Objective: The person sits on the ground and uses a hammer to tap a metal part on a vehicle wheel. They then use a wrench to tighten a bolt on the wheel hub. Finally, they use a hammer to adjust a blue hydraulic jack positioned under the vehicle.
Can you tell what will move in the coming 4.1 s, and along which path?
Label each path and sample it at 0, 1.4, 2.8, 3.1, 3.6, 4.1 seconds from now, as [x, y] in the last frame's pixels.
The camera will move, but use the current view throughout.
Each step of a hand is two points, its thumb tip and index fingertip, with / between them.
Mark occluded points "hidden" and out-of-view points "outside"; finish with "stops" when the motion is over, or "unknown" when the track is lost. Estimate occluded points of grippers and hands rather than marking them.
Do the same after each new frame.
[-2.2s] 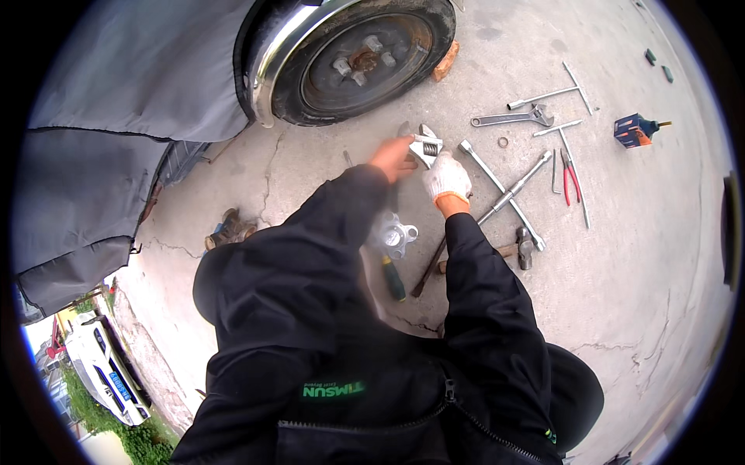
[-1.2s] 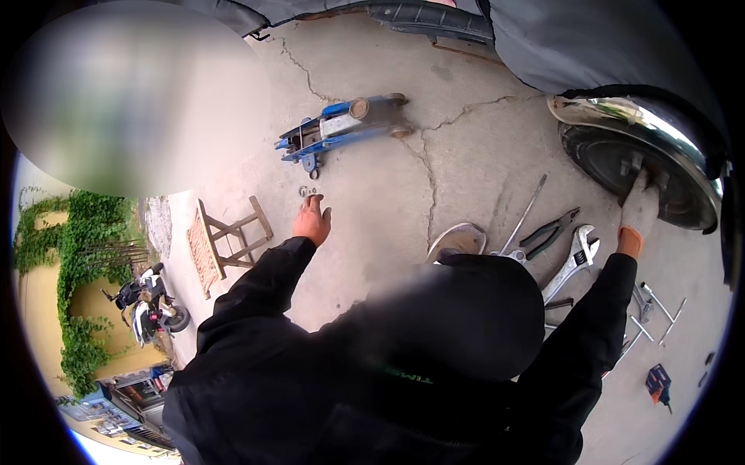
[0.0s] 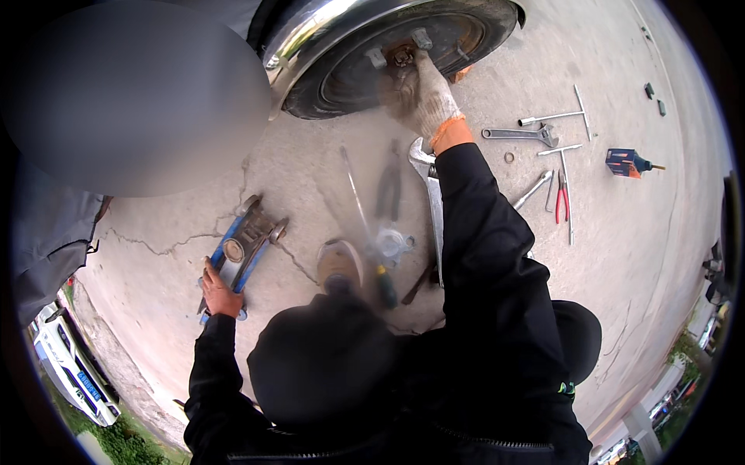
small metal castle nut: [402, 56] [397, 53] [387, 57] hidden hidden hidden
left hand: [237, 288]/[204, 259] [226, 319]/[219, 316] [234, 323]/[225, 322] [232, 333]/[217, 321] [245, 334]/[239, 327] [248, 324]/[236, 309]
right hand: [418, 48]/[384, 62] [404, 45]/[385, 62] [397, 46]/[386, 64] [424, 45]/[420, 42] [435, 40]/[419, 47] [438, 46]/[410, 54]

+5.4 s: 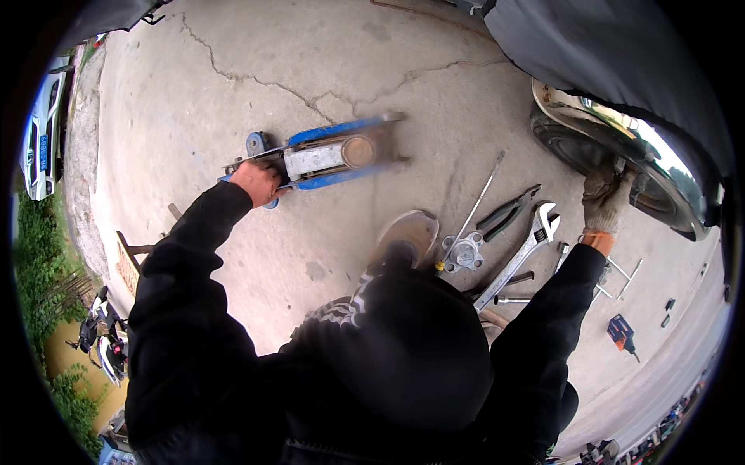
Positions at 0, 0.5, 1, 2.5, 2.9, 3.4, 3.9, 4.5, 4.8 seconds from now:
blue hydraulic floor jack: [320, 159] [399, 154] [399, 154] [399, 154] [399, 154] [399, 154] [399, 154] [328, 152] [332, 147]
left hand: [284, 190]/[271, 182] outside outside outside outside outside outside [292, 181]/[280, 115] [311, 182]/[294, 121]
right hand: [634, 169]/[616, 153] [630, 171]/[608, 156] [620, 162]/[605, 161] [615, 172]/[602, 173] [615, 167]/[622, 177] [622, 165]/[610, 157] [617, 170]/[621, 176] [492, 245]/[504, 251] [519, 228]/[528, 235]

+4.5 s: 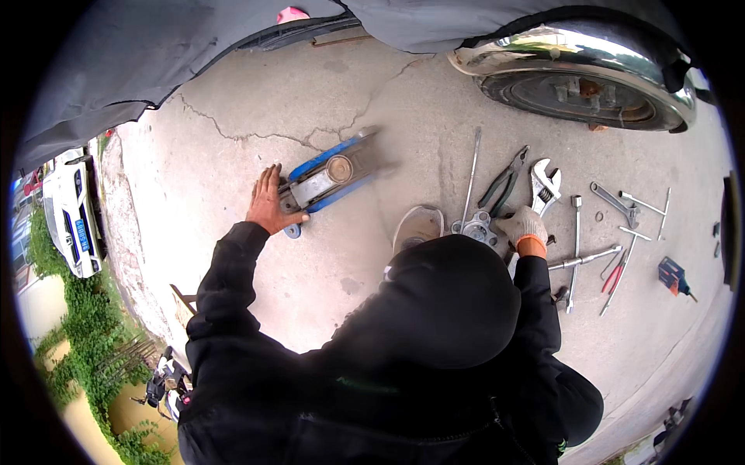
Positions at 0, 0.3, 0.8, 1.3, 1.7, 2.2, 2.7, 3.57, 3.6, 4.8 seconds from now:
blue hydraulic floor jack: [320, 183] [324, 178] [349, 115] [354, 121] [359, 118] [367, 129] [368, 148] stops
long pliers with dark green handles: [504, 180] [504, 180] [504, 180] [504, 180] [504, 180] [516, 164] [409, 248] [381, 221] [381, 220] [370, 237]
left hand: [304, 215]/[277, 165] [321, 212]/[291, 166] [376, 131]/[321, 114] [383, 134]/[326, 130] [377, 111]/[315, 116] [343, 167]/[330, 159] [406, 251]/[411, 237] [393, 224]/[415, 232] [392, 223]/[413, 230] [392, 227]/[403, 232]
right hand: [502, 219]/[517, 222] [522, 193]/[536, 198] [523, 188]/[532, 190] [510, 196]/[522, 194] [496, 198]/[522, 195] [504, 182]/[519, 177] [407, 266]/[418, 252] [388, 253]/[403, 239] [386, 253]/[402, 238] [369, 267]/[365, 263]

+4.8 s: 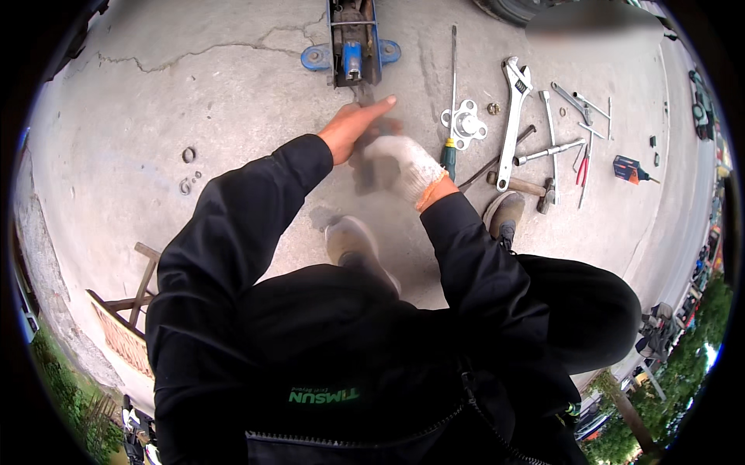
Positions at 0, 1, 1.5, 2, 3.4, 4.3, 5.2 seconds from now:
blue hydraulic floor jack: [353, 29] [353, 29] [353, 29] [355, 9] [346, 10] [352, 7] [356, 8]
long pliers with dark green handles: [367, 116] [369, 125] [376, 141] [362, 116] [369, 97] [382, 113] [382, 121]
left hand: [391, 104]/[392, 123] [384, 111]/[387, 128] [336, 100]/[355, 123] [337, 38]/[328, 28] [335, 53]/[322, 39] outside outside
right hand: [374, 148]/[361, 151] [365, 169]/[379, 149] [359, 181]/[364, 167] [348, 150]/[349, 142] [364, 117]/[358, 130] [375, 145]/[386, 122] [371, 142]/[388, 120]

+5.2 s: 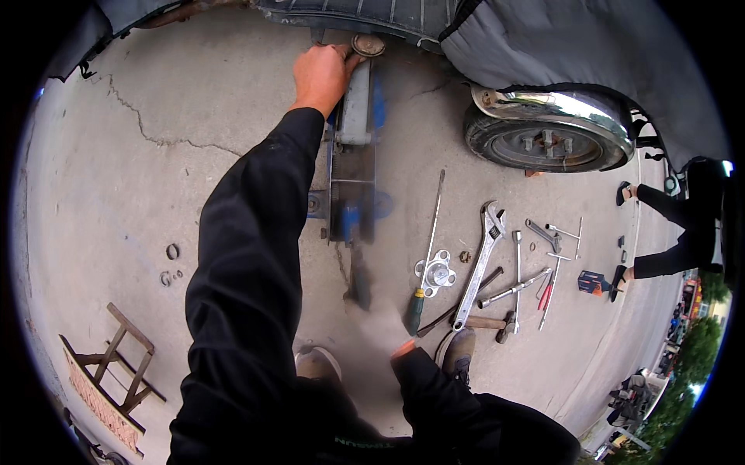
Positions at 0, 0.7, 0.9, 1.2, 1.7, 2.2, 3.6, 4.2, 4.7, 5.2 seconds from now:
long pliers with dark green handles: [360, 279] [354, 269] [354, 270] [355, 273] [353, 268] [357, 269] [345, 261] [348, 260] [349, 260] [342, 257]
left hand: [364, 56]/[348, 53] [372, 53]/[346, 56] [364, 51]/[344, 48] [376, 51]/[352, 50] [374, 52]/[347, 52] [339, 143]/[324, 119] [371, 254]/[368, 269] [364, 278]/[353, 268] [367, 262]/[358, 265] [357, 267]/[344, 261]
right hand: [348, 300]/[365, 272] [344, 288]/[354, 263] [342, 296]/[341, 271] [345, 292]/[361, 256] [349, 291]/[359, 259] [342, 290]/[342, 299] [332, 268]/[326, 276] [335, 281]/[335, 272] [333, 290]/[334, 289] [333, 291]/[331, 278]

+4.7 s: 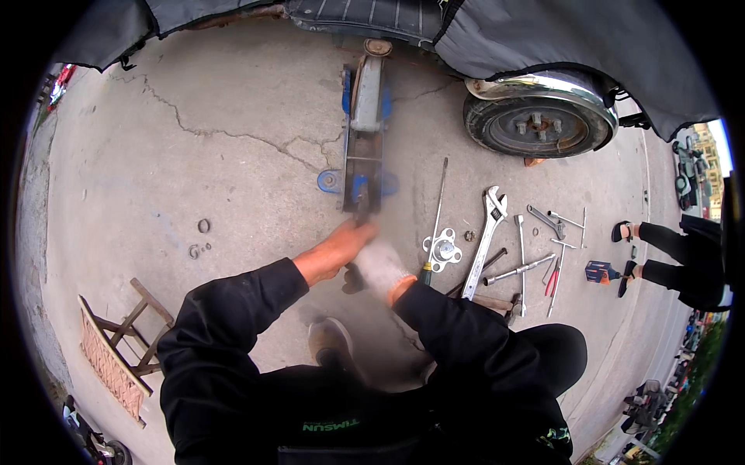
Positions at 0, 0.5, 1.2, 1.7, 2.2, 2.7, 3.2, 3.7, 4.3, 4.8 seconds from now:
blue hydraulic floor jack: [367, 134] [367, 134] [367, 134] [367, 134] [367, 134] [367, 134] [367, 134] [367, 134] [363, 139] [327, 137]
long pliers with dark green handles: [361, 227] [356, 233] [363, 254] [361, 230] [375, 232] [368, 241] [365, 244] [357, 251] [367, 249] [352, 242]
left hand: [376, 226]/[369, 234] [368, 236]/[357, 235] [386, 265]/[367, 265] [375, 238]/[383, 244] [384, 237]/[390, 249] [375, 238]/[379, 246] [377, 235]/[389, 249] [366, 235]/[371, 255] [353, 121]/[345, 126] [309, 112]/[306, 125]
right hand: [346, 252]/[347, 254] [347, 266]/[345, 256] [357, 286]/[355, 288] [363, 260]/[368, 257] [365, 270]/[371, 259] [354, 271]/[374, 263] [372, 269]/[369, 267] [366, 263]/[348, 269] [371, 276]/[355, 276] [362, 266]/[346, 270]

